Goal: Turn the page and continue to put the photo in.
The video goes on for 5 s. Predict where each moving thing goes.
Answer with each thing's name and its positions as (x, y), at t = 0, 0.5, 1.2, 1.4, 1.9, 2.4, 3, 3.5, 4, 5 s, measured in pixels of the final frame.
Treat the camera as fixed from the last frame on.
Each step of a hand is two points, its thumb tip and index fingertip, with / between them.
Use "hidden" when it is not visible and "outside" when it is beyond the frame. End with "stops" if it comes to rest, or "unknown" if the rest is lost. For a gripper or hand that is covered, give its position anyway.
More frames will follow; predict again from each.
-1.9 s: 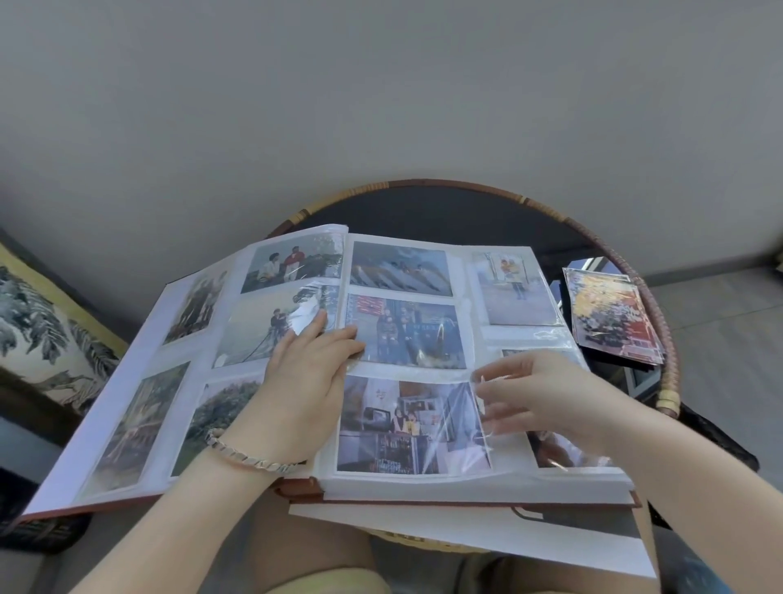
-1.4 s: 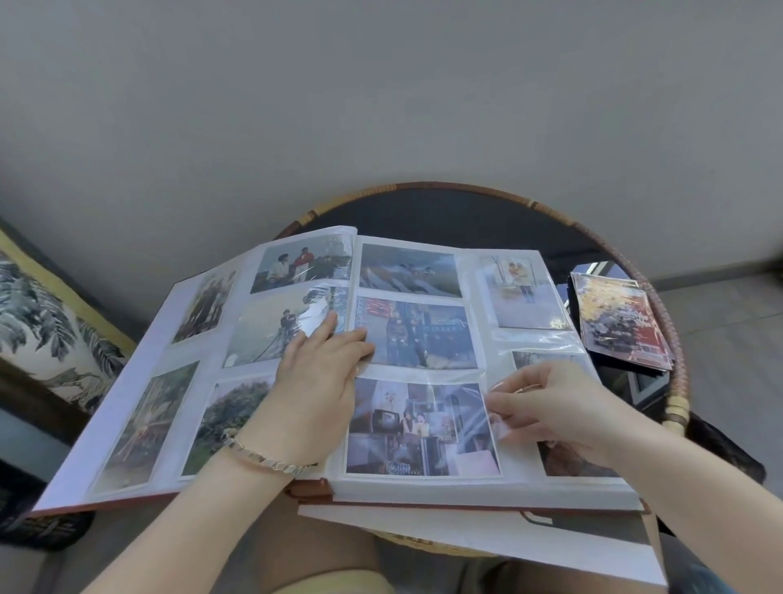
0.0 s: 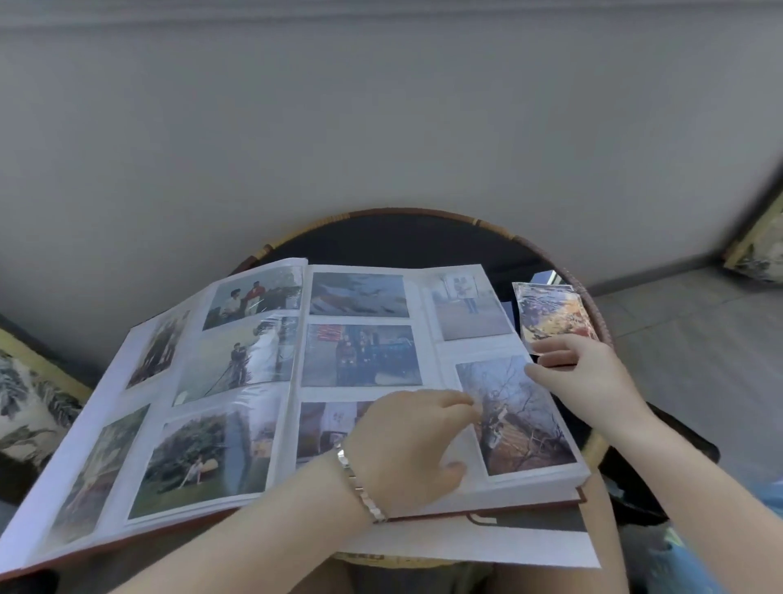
photo album with plastic sleeve pages: (300, 392) (312, 393) (318, 399) (309, 385) (335, 387) (359, 380) (333, 390) (273, 399) (256, 380) (224, 377)
group photo with red backdrop: (553, 314) (553, 314) (553, 314) (553, 314) (553, 314) (552, 311) (441, 232) (280, 348) (187, 238) (168, 270)
left hand: (483, 452)/(493, 390) (466, 430)/(453, 455) (340, 338)/(345, 318) (286, 342)/(253, 302) (376, 299)/(368, 279) (392, 326)/(374, 316) (303, 303)/(286, 225) (127, 340)/(161, 302) (111, 339)/(101, 328) (106, 345)/(95, 336)
right hand: (520, 363)/(523, 342) (535, 354)/(533, 343) (359, 363)/(361, 309) (326, 416)/(321, 342) (488, 324)/(493, 290) (549, 343)/(541, 332) (467, 272)/(450, 260) (294, 312)/(300, 297) (223, 235)/(209, 230) (183, 262)/(175, 261)

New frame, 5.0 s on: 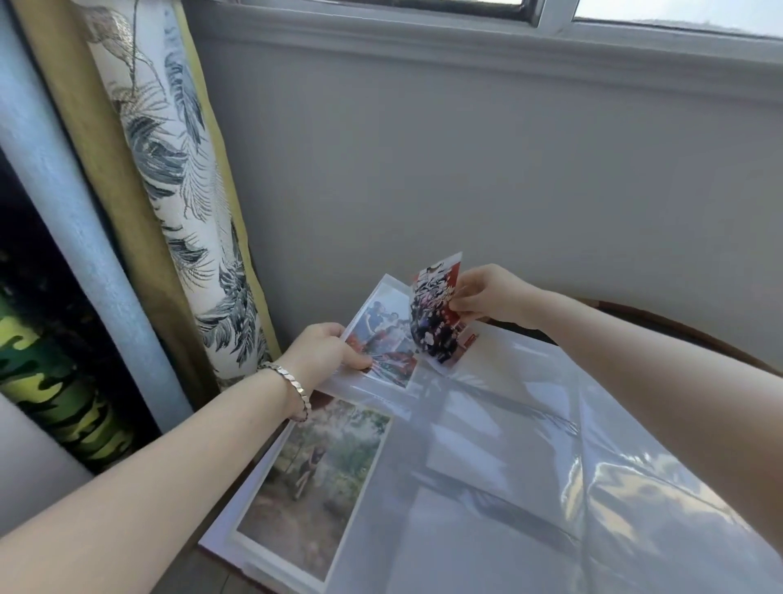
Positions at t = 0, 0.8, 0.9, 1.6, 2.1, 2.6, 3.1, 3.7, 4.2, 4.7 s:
photo album with plastic sleeve pages: (477, 472) (477, 470) (476, 470) (479, 467) (481, 468) (501, 469) (496, 465) (500, 472) (497, 473) (498, 465)
group photo with red backdrop: (439, 312) (445, 306) (446, 310) (443, 296) (457, 317) (407, 348) (397, 363) (407, 351) (410, 356) (428, 361)
left hand: (367, 367)/(364, 356) (366, 371)/(364, 360) (365, 369)/(362, 359) (367, 369)/(362, 359) (372, 376)/(362, 364) (370, 325)/(368, 320) (357, 337)/(357, 338) (363, 320)/(365, 321) (373, 328)/(372, 329) (401, 344)/(394, 348)
right hand: (449, 306)/(445, 305) (458, 312)/(448, 307) (455, 310)/(445, 305) (452, 309)/(444, 302) (474, 317)/(467, 316) (471, 325)/(451, 307) (485, 380)/(460, 365) (484, 379)/(461, 367) (485, 380)/(464, 371) (465, 340)/(471, 337)

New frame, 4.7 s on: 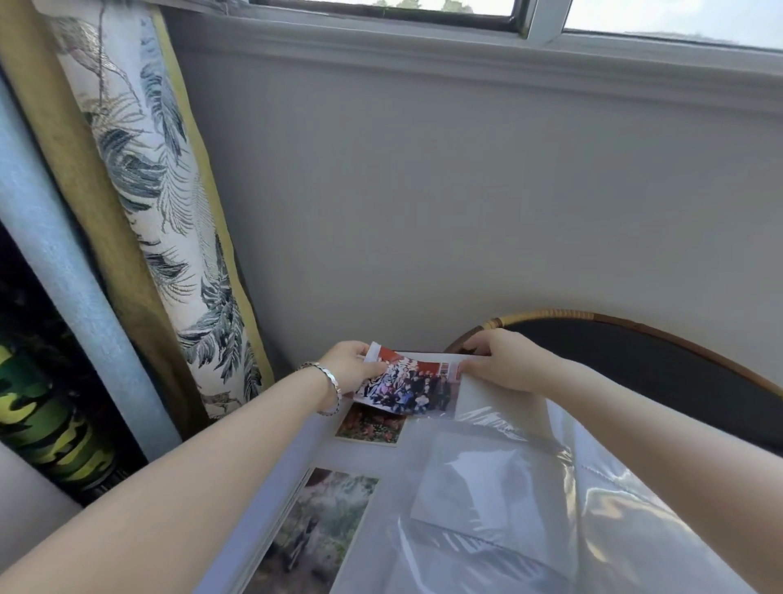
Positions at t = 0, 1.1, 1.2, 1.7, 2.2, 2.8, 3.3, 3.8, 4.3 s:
photo album with plastic sleeve pages: (489, 490) (476, 477) (472, 472) (483, 487) (486, 492) (487, 501) (484, 502) (487, 503) (490, 506)
group photo with red backdrop: (412, 383) (460, 359) (461, 354) (464, 361) (501, 380) (500, 388) (503, 389) (506, 392) (508, 397)
left hand: (389, 361)/(382, 365) (374, 318)/(365, 319) (371, 302)/(358, 299) (381, 289)/(363, 299) (374, 291)/(353, 307) (372, 300)/(348, 314) (371, 299)/(348, 313) (369, 300)/(347, 313) (367, 312)/(342, 327)
right hand: (455, 358)/(462, 353) (432, 316)/(435, 310) (422, 307)/(421, 298) (444, 302)/(405, 315) (480, 322)/(435, 337) (467, 340)/(431, 350) (458, 346)/(449, 352) (452, 357)/(440, 358) (447, 357)/(437, 363)

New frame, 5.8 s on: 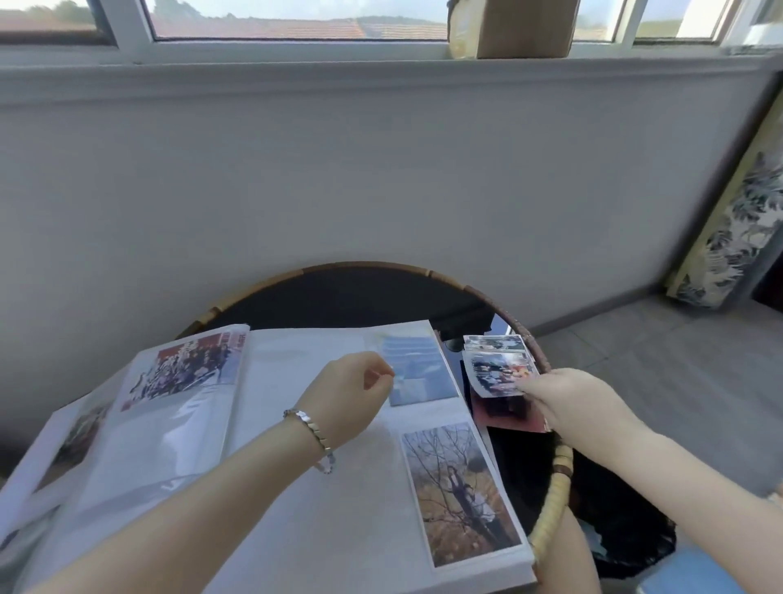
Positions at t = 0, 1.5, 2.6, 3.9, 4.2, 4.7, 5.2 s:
photo album with plastic sleeve pages: (251, 459) (269, 471) (218, 481) (213, 472) (209, 475) (193, 474) (195, 476)
colorful costumed group photo: (500, 372) (194, 414) (155, 347) (59, 272) (4, 326) (9, 337) outside
left hand: (386, 371)/(394, 375) (108, 456)/(53, 475) (70, 401)/(41, 423) (57, 405)/(70, 409) (52, 424)/(52, 426) (43, 431)/(39, 432) (43, 429)/(24, 449)
right hand: (526, 400)/(516, 394) (187, 398)/(188, 384) (170, 325)/(149, 328) (89, 283)/(77, 269) (42, 331)/(26, 327) (37, 340)/(12, 336) (33, 335)/outside

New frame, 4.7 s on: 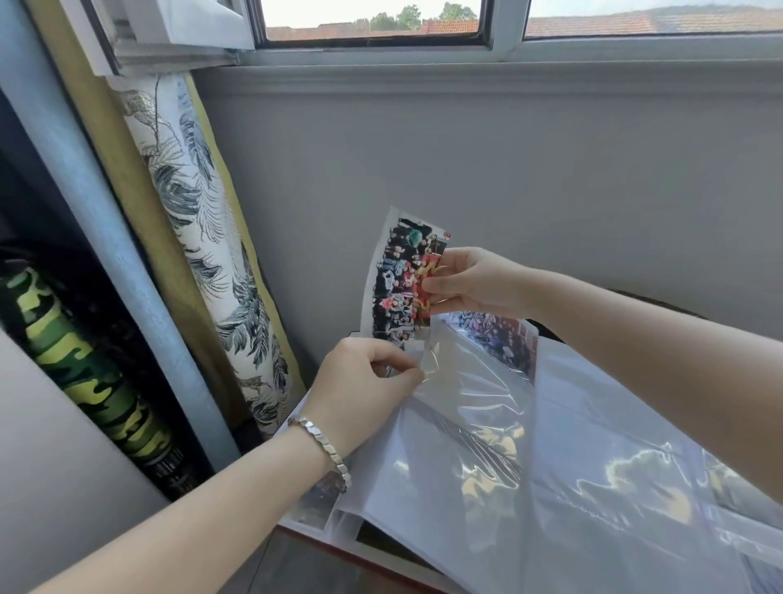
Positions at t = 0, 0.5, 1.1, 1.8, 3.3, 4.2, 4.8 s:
colorful costumed group photo: (405, 279) (394, 294) (396, 300) (390, 295) (387, 300) (465, 369) (478, 382)
left hand: (424, 366)/(428, 368) (423, 365)/(413, 376) (427, 362)/(409, 380) (424, 359)/(403, 378) (434, 366)/(416, 376) (420, 356)/(408, 372) (422, 359)/(410, 377)
right hand: (419, 289)/(407, 279) (417, 283)/(397, 276) (424, 293)/(400, 290) (424, 282)/(388, 276) (415, 293)/(386, 288) (445, 306)/(404, 315) (454, 337)/(415, 349)

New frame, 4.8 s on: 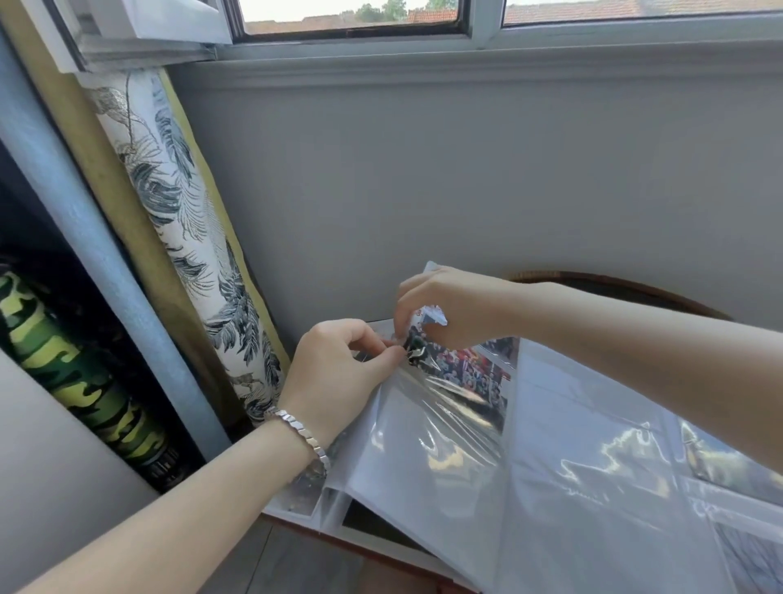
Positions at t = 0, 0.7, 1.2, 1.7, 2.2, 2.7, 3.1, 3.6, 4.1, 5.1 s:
photo album with plastic sleeve pages: (508, 453) (507, 453) (501, 460) (501, 460) (501, 460) (501, 460) (482, 451) (524, 460) (492, 457) (483, 462)
colorful costumed group photo: (458, 366) (462, 379) (487, 385) stops
family portrait photo with red carpet: hidden hidden outside outside outside outside outside outside outside (653, 415)
left hand: (402, 346)/(390, 364) (401, 344)/(387, 364) (500, 350)/(501, 335) (698, 477)/(698, 487) (691, 468)/(697, 486) (773, 487)/outside outside/(752, 471) outside (622, 487)/(618, 451) (588, 388)/(563, 347)
right hand: (435, 324)/(398, 338) (429, 339)/(404, 346) (632, 408)/(613, 397) outside outside outside outside outside outside (664, 441)/(707, 399)

